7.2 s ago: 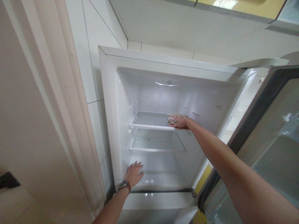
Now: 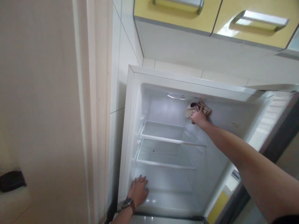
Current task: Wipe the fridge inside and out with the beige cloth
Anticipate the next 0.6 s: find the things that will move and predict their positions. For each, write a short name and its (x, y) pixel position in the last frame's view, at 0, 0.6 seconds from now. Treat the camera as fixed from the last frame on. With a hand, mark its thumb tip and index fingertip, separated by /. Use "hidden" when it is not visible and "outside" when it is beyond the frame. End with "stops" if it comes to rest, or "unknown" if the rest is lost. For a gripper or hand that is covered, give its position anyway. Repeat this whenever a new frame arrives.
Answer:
beige patterned cloth: (197, 110) (193, 124)
right hand: (187, 109)/(188, 109) (185, 128)/(188, 130)

